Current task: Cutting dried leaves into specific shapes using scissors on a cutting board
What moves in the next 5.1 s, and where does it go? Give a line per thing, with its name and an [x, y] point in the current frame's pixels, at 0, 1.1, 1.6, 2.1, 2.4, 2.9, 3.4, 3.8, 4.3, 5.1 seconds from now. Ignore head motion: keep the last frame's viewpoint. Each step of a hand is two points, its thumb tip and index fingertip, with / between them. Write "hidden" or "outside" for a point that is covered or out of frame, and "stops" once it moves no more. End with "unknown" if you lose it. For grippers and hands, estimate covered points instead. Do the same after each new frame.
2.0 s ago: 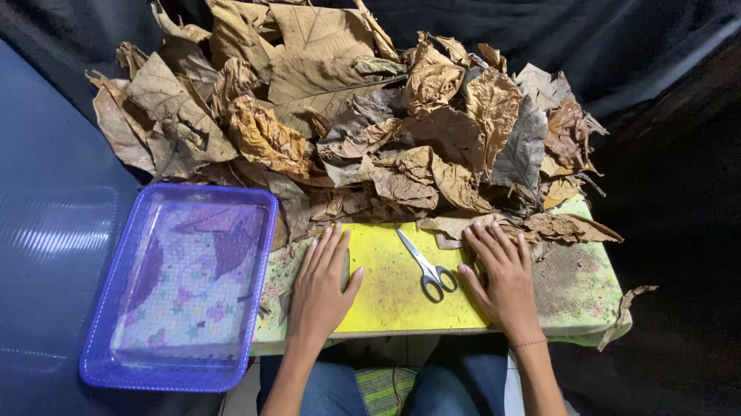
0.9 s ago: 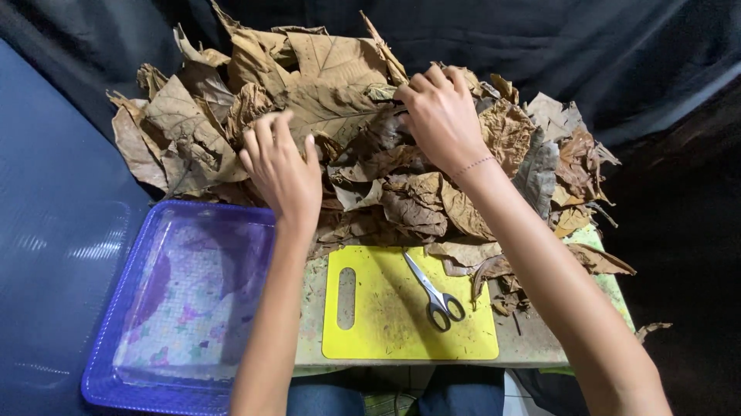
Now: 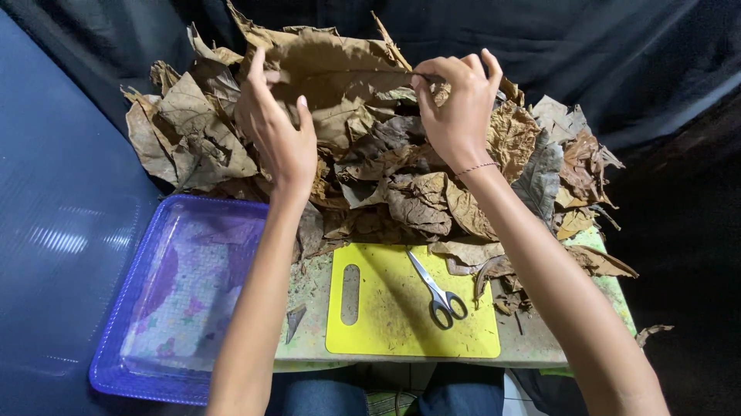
flat brown dried leaf: [330, 74] [386, 259] [370, 291] [365, 293] [365, 294] [362, 293] [358, 296] [354, 295] [356, 292] [365, 292]
black-handled scissors: [437, 291] [437, 291] [437, 291] [437, 291] [448, 299] [458, 300] [479, 300] [476, 295] [473, 323] [455, 313]
left hand: [300, 99]/[259, 54] [382, 277]/[380, 230] [396, 320]/[397, 276] [387, 316]/[391, 274] [386, 315]/[392, 274] [399, 312]/[386, 269] [400, 303]/[382, 266] [395, 303]/[369, 258] [396, 296]/[362, 252] [405, 300]/[376, 256]
right hand: [418, 74]/[415, 73] [470, 278]/[466, 271] [449, 306]/[449, 300] [456, 316]/[474, 289] [460, 321]/[470, 311] [475, 323]/[477, 318] [496, 314]/[490, 298] [483, 314]/[476, 298] [465, 334]/[466, 336] [446, 322]/[449, 331]

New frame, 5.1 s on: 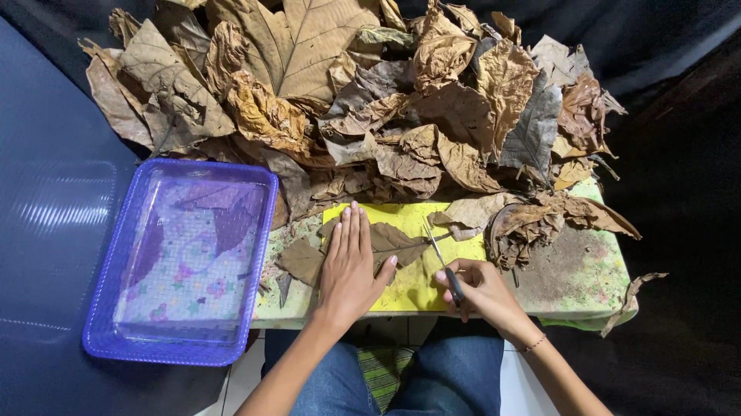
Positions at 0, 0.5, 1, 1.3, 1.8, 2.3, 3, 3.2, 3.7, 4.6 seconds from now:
flat brown dried leaf: [353, 251] [354, 250] [353, 250] [354, 250] [351, 250] [337, 247] stops
short leaf stem piece: hidden hidden hidden [455, 246] [455, 246] [455, 246] [455, 246] [455, 246] [451, 248] [570, 251]
left hand: [394, 256]/[363, 214] [394, 259]/[363, 214] [393, 259]/[362, 214] [393, 259]/[362, 213] [392, 259]/[361, 213] [376, 255]/[343, 211] stops
right hand: [436, 276]/[440, 285] [433, 278]/[437, 288] [431, 280]/[434, 289] [428, 287]/[432, 290] [450, 294]/[459, 279] [451, 289]/[457, 276] [445, 280]/[457, 288] [452, 281]/[453, 282] [465, 248]/[465, 251] [574, 257]/[577, 255]

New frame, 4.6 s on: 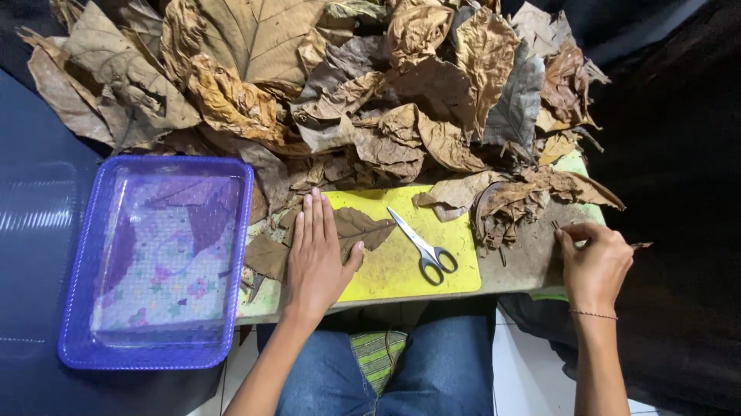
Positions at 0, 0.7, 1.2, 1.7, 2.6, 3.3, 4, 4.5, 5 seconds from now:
black-handled scissors: [426, 251] [426, 251] [427, 251] [444, 247] [463, 246] [456, 252] stops
left hand: [361, 241]/[324, 197] [362, 239]/[323, 196] [361, 241]/[323, 197] [369, 249]/[342, 195] [365, 277]/[374, 241] [360, 283]/[371, 256] stops
right hand: [561, 233]/[564, 231] [466, 259]/[467, 240] [436, 271]/[438, 249] [456, 260]/[453, 252] [473, 270]/[468, 254] [463, 279]/[458, 263] [461, 275]/[454, 257] stops

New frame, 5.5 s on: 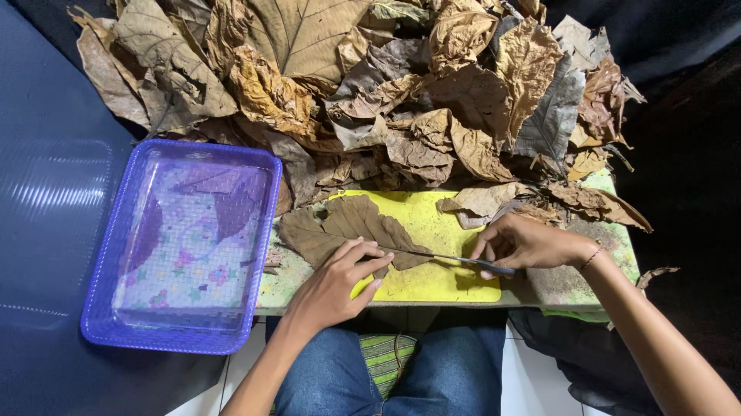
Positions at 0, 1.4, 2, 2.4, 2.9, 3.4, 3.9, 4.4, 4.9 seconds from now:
flat brown dried leaf: [353, 236] [358, 237] [365, 236] [368, 235] [367, 237] [369, 236] [372, 237] stops
black-handled scissors: [474, 262] [462, 264] [463, 264] [459, 262] [459, 264] [455, 261] [449, 261] stops
left hand: [377, 284]/[390, 264] [371, 299]/[381, 256] [377, 299]/[389, 257] stops
right hand: [484, 281]/[475, 263] [471, 282]/[463, 273] [469, 282]/[464, 276] [469, 278]/[461, 272] [464, 282]/[464, 277] [466, 275]/[460, 257] [467, 275]/[453, 253] [454, 284]/[460, 268] [455, 283]/[446, 232]

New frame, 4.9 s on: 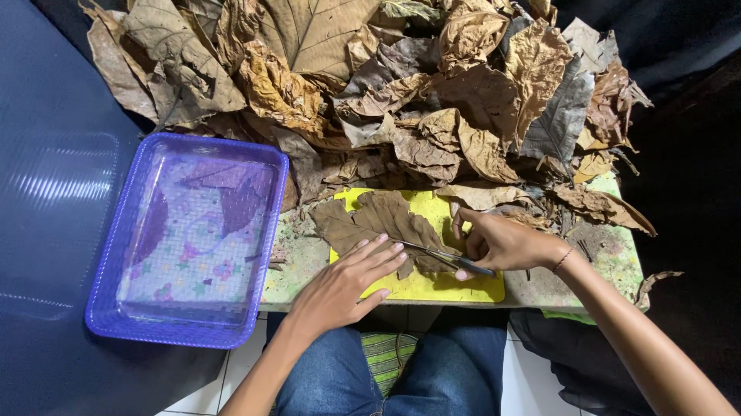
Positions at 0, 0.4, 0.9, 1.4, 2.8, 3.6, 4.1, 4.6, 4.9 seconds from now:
left hand: [386, 293]/[406, 261] [386, 293]/[405, 260] [386, 293]/[405, 260] [384, 293]/[405, 260] [377, 282]/[390, 258] [379, 288]/[393, 259] stops
right hand: [461, 281]/[452, 231] [470, 281]/[456, 216] [463, 282]/[452, 216] [470, 274]/[437, 223] [452, 279]/[446, 262] [441, 283]/[456, 269] stops

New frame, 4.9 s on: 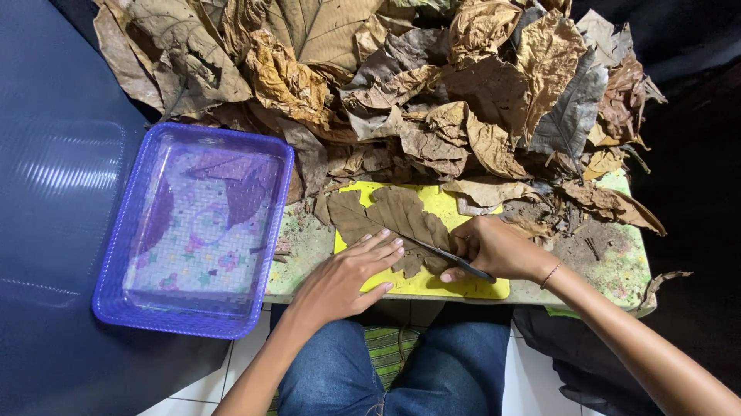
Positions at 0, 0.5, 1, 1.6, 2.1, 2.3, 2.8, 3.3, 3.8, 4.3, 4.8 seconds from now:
black-handled scissors: [455, 260] [451, 256] [450, 256] [448, 256] [448, 255] [449, 255] [447, 256] [446, 255] [443, 254] stops
left hand: [387, 287]/[401, 256] [393, 287]/[408, 255] [393, 289]/[406, 257] [396, 291]/[411, 259] [389, 279]/[404, 248] [400, 276]/[421, 242] [413, 274]/[427, 239] [381, 271]/[392, 254] [378, 278]/[393, 261] stops
right hand: [447, 282]/[466, 263] [443, 277]/[460, 259] [443, 280]/[459, 260] [443, 277]/[457, 259] [441, 280]/[454, 259] [444, 279]/[456, 258] [446, 280]/[455, 256] [445, 283]/[455, 258] [436, 281]/[450, 257] [433, 279]/[449, 259] [430, 278]/[447, 256]

